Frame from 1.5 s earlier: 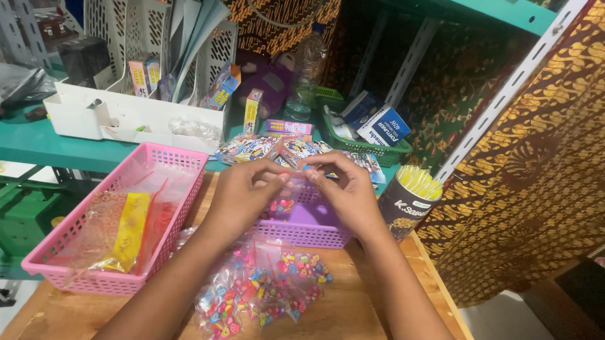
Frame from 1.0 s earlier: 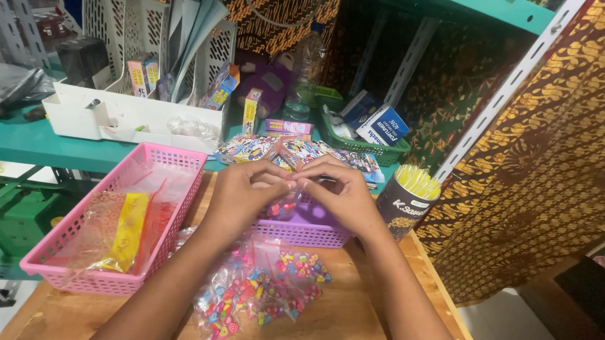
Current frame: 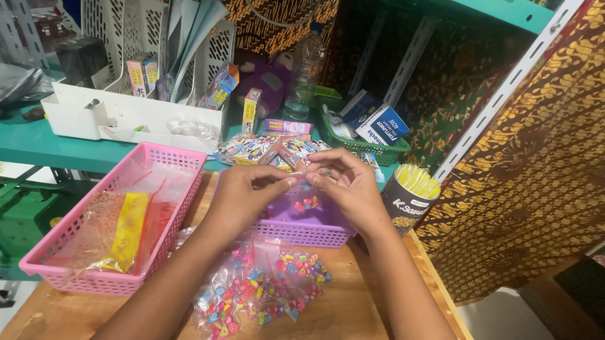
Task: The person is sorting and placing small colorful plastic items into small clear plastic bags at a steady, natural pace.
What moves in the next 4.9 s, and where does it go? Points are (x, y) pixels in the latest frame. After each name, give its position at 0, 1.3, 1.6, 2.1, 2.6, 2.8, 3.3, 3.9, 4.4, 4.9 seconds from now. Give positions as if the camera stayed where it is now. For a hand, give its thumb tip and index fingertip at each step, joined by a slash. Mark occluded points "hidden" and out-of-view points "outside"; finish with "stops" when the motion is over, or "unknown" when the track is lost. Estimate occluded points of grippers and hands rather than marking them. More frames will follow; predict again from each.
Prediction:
small clear zip bag of colorful beads: (302, 195) (289, 188) (278, 188) (276, 188) (276, 186) (278, 185) (275, 185) (281, 190) (282, 198) (287, 200)
left hand: (292, 182)/(296, 176) (277, 185)/(285, 178) (278, 181)/(279, 175) (278, 178)/(279, 170) (274, 176)/(279, 169) (271, 178)/(275, 170) (272, 179)/(277, 169) (279, 181)/(290, 174) (282, 186)/(286, 179) (289, 194)/(291, 186)
right hand: (309, 179)/(312, 154) (298, 197)/(300, 219) (296, 192)/(301, 229) (294, 198)/(312, 227) (294, 199)/(311, 225) (297, 192)/(302, 220) (308, 205)/(308, 195) (314, 170)/(313, 161) (315, 171)/(316, 157) (306, 177)/(306, 167)

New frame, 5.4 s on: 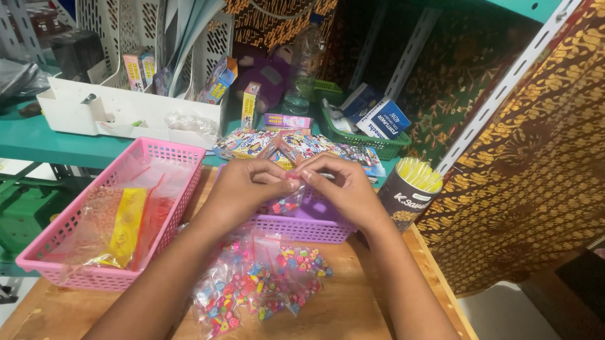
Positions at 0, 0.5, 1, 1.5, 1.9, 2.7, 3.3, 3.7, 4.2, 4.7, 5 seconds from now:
small clear zip bag of colorful beads: (287, 197) (285, 199) (292, 190) (300, 175) (299, 180) (298, 180) (291, 183) (292, 184) (300, 182) stops
left hand: (294, 187)/(292, 181) (297, 187)/(295, 177) (293, 182)/(298, 171) (285, 183)/(286, 173) (290, 186)/(301, 171) (291, 192)/(291, 172) (292, 190)/(293, 174) (294, 190)/(297, 173) (297, 195)/(302, 184) (297, 186)/(304, 177) (290, 184)/(298, 175)
right hand: (302, 175)/(297, 177) (296, 181)/(289, 178) (305, 177)/(295, 165) (310, 173)/(317, 141) (305, 177)/(310, 144) (305, 177)/(306, 148) (303, 189)/(294, 155) (299, 188)/(299, 149) (305, 171)/(308, 150) (308, 171)/(319, 146) (310, 169)/(314, 138)

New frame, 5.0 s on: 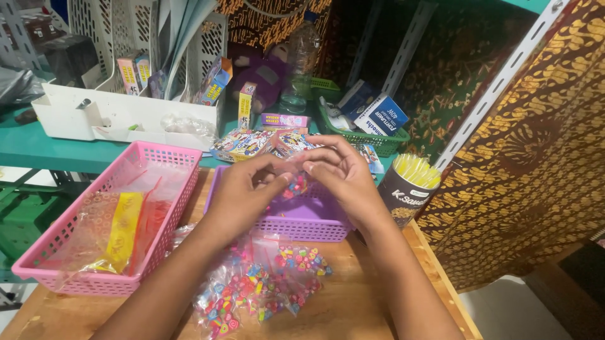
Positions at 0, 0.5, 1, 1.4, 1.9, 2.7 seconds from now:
small clear zip bag of colorful beads: (295, 180) (290, 180) (291, 183) (288, 188) (290, 192) (296, 204)
left hand: (286, 184)/(293, 175) (288, 168)/(294, 165) (281, 165)/(293, 173) (282, 172)/(292, 182) (286, 175)/(291, 186) (291, 187)/(282, 197)
right hand: (306, 169)/(309, 137) (295, 187)/(297, 155) (307, 167)/(302, 164) (307, 168)/(300, 174) (305, 175)/(300, 181) (298, 185)/(294, 195)

